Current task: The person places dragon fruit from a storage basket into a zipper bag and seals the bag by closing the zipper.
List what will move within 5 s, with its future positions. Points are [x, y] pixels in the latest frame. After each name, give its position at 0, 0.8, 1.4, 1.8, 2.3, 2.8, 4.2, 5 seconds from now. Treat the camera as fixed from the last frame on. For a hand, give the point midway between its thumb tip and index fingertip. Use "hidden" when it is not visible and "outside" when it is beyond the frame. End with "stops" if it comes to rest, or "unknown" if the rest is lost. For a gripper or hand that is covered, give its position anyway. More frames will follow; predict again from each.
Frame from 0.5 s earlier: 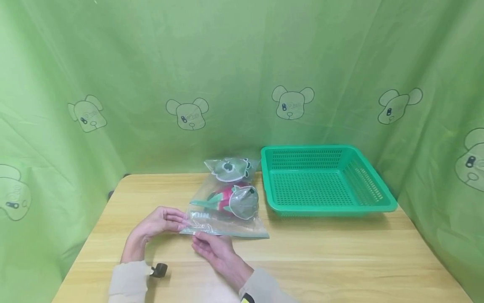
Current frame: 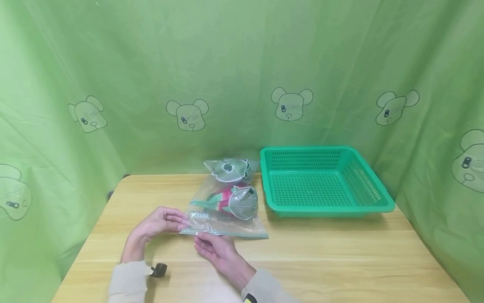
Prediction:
right hand: [213, 232] [216, 232] [222, 232] [226, 233] [231, 232] [233, 232] [249, 231] [259, 232]

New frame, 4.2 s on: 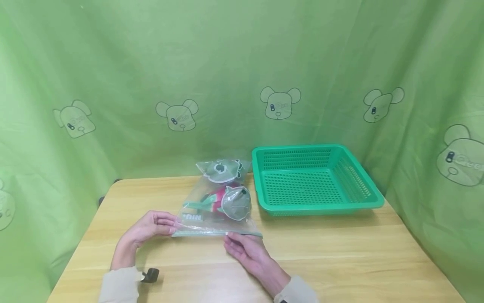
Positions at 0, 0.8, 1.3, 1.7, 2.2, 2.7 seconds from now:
right hand: [242, 231] [253, 231] [258, 232] [262, 232] [270, 231] [272, 232]

